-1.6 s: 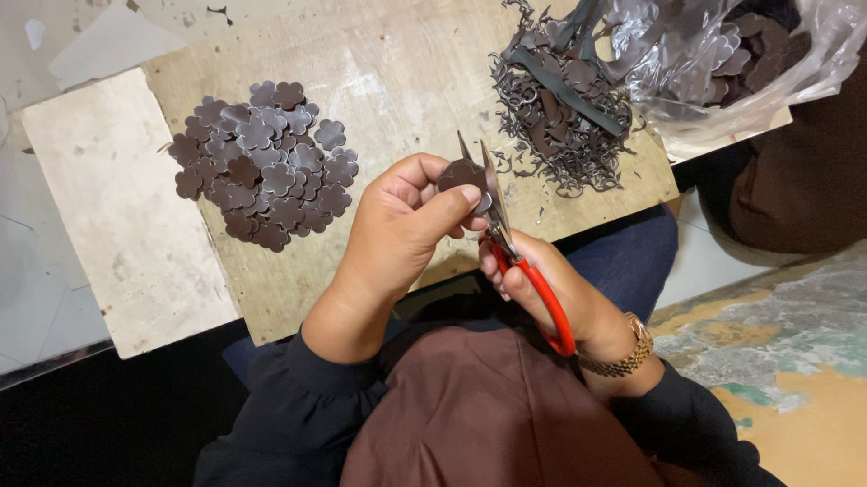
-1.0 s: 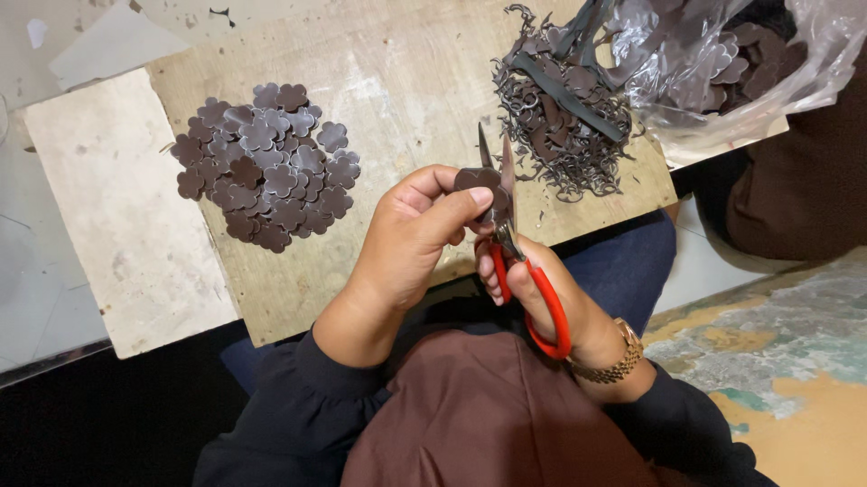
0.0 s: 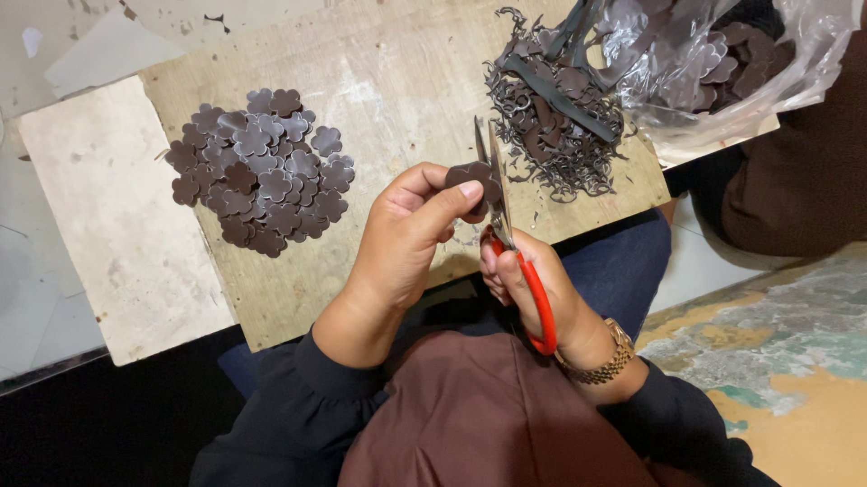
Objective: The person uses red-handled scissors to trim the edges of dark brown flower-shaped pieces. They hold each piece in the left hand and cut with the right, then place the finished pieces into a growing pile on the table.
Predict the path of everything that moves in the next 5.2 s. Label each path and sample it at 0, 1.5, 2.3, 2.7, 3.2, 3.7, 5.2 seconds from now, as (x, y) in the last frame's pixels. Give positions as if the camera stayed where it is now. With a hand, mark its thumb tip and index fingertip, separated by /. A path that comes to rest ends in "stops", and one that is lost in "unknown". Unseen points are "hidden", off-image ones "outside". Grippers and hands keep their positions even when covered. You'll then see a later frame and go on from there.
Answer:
red-handled scissors: (504, 237) (501, 241) (503, 233) (494, 244) (502, 240) (496, 245) (485, 253)
dark brown flower-shaped piece: (473, 188) (458, 186) (443, 178) (451, 176) (457, 174) (448, 179) (454, 195)
left hand: (469, 188)/(469, 192) (461, 186)/(458, 180) (456, 181)/(458, 170) (457, 189)/(446, 164) (463, 186)/(453, 172) (452, 191)/(444, 178) (460, 203)/(451, 193)
right hand: (506, 257)/(491, 272) (505, 266)/(492, 278) (498, 255)/(492, 268) (489, 279)/(481, 272) (496, 272)/(493, 272) (492, 268)/(495, 282) (488, 290)/(464, 266)

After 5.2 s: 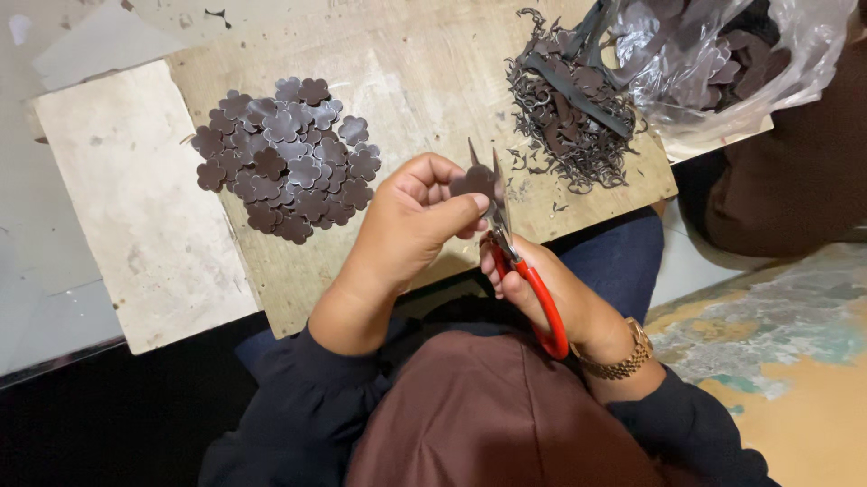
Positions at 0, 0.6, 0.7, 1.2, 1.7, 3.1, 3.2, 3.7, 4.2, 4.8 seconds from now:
dark brown flower-shaped piece: (474, 188) (460, 194) (461, 197) (479, 208) (477, 203) (463, 191) (463, 192) (450, 184) (453, 189) (456, 192)
left hand: (480, 196)/(471, 186) (460, 197)/(462, 195) (463, 201)/(465, 198) (478, 203)/(480, 207) (477, 198)/(481, 202) (466, 190)/(471, 193) (464, 189)/(470, 192) (451, 181)/(456, 187) (460, 190)/(463, 194) (461, 192)/(464, 196)
right hand: (510, 281)/(480, 260) (502, 284)/(478, 275) (502, 282)/(480, 278) (522, 277)/(484, 271) (511, 271)/(488, 273) (499, 256)/(501, 277) (498, 258)/(501, 280) (493, 266)/(496, 281) (495, 262)/(494, 280) (495, 271)/(490, 280)

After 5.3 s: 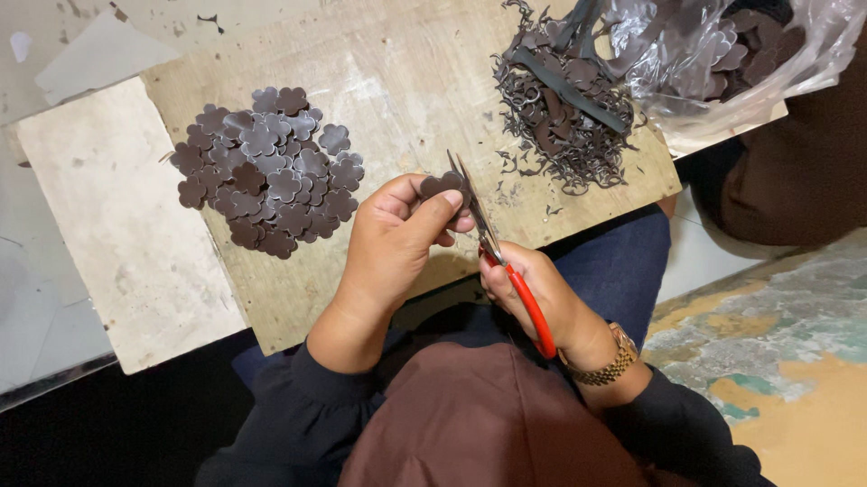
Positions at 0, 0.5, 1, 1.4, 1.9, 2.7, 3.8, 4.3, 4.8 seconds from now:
dark brown flower-shaped piece: (444, 193) (448, 195) (448, 193) (448, 194) (451, 193) (452, 203) stops
left hand: (452, 194)/(455, 198) (455, 206)/(447, 191) (452, 204)/(442, 189) (450, 205)/(438, 183) (446, 203)/(425, 175) (453, 205)/(443, 197) (454, 218)/(436, 196) stops
right hand: (488, 268)/(491, 284) (496, 281)/(490, 282) (497, 274)/(494, 288) (493, 283)/(492, 286) (498, 280)/(496, 292) (497, 291)/(483, 288) (506, 300)/(489, 295) stops

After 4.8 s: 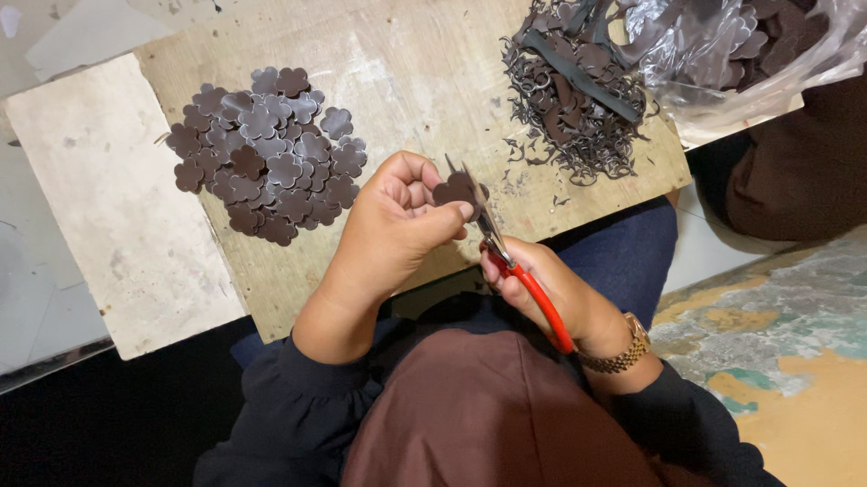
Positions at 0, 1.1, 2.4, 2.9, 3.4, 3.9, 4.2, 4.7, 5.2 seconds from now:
red-handled scissors: (500, 252) (505, 248) (500, 243) (500, 247) (503, 245) (569, 188) (585, 168) (587, 165) (571, 118)
dark brown flower-shaped piece: (459, 196) (469, 200) (468, 196) (455, 199) (449, 183) (472, 161) (358, 159) hidden hidden
left hand: (464, 207)/(439, 186) (471, 201)/(468, 193) (459, 185)/(464, 186) (454, 186)/(458, 185) (461, 189)/(460, 171) (451, 158)/(472, 145) (345, 154)/(352, 147) (342, 200)/(269, 174) (413, 144)/(368, 95)
right hand: (505, 289)/(494, 280) (516, 281)/(481, 273) (494, 260)/(491, 274) (494, 265)/(495, 276) (500, 266)/(502, 281) (569, 206)/(541, 216) (586, 175)/(555, 193) (570, 168)/(554, 187) (540, 119)/(540, 147)

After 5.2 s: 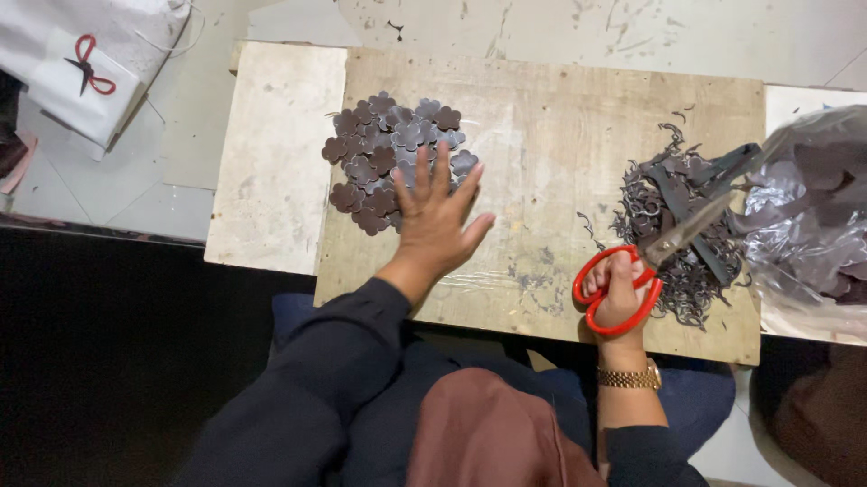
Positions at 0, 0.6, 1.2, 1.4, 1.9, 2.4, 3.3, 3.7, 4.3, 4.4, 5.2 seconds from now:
red-handled scissors: (650, 260) (659, 263) (646, 265) (636, 267) (604, 275) (731, 314) (707, 306) (701, 304) stops
pile of brown flower cutouts: (397, 161) (371, 160) (375, 160) (375, 151) (362, 156) stops
left hand: (499, 211)/(484, 155) (458, 166)/(445, 141) (410, 230)/(310, 167) (410, 207)/(309, 144) (505, 301)/(477, 197) (596, 305)/(594, 187) (597, 227)/(621, 199) (581, 243)/(575, 223) (575, 235)/(582, 224) (588, 225)/(591, 216) (628, 218)/(629, 200)
right hand: (620, 246)/(609, 269) (627, 251)/(614, 274) (612, 250)/(599, 273) (602, 250)/(586, 274) (566, 259)/(556, 278) (711, 286)/(690, 300) (678, 273)/(671, 285) (673, 274)/(667, 284) (666, 275)/(656, 288) (664, 275)/(651, 291) (670, 270)/(652, 288)

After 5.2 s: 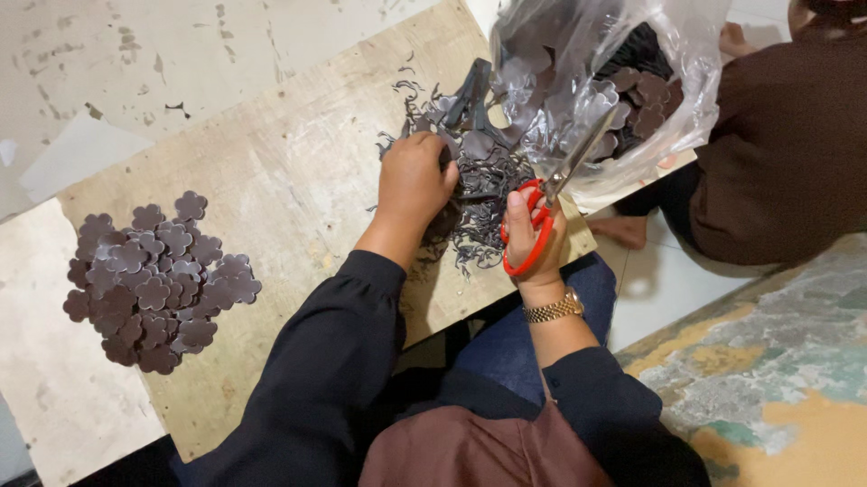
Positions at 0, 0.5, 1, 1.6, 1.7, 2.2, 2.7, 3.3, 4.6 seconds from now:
red-handled scissors: (549, 192) (554, 188) (556, 189) (555, 188) (555, 188) (561, 184) (563, 185) (539, 175) (490, 191)
rough-edged dark brown flower piece: hidden hidden (480, 142) (471, 147) (470, 148) (462, 152) (453, 180) (412, 174) (365, 208)
left hand: (458, 157)/(448, 142) (432, 134)/(441, 144) (459, 187)/(422, 150) (492, 145)/(480, 142) (490, 131)/(482, 134) (445, 142)/(463, 154) (436, 173)/(433, 179) (382, 179)/(394, 187) (356, 217)/(353, 202)
right hand: (511, 182)/(511, 204) (518, 184)/(518, 201) (517, 179)/(518, 195) (515, 174)/(516, 191) (515, 173)/(516, 190) (520, 171)/(520, 186) (521, 175)/(523, 191) (495, 163)/(512, 176) (453, 221)/(467, 214)

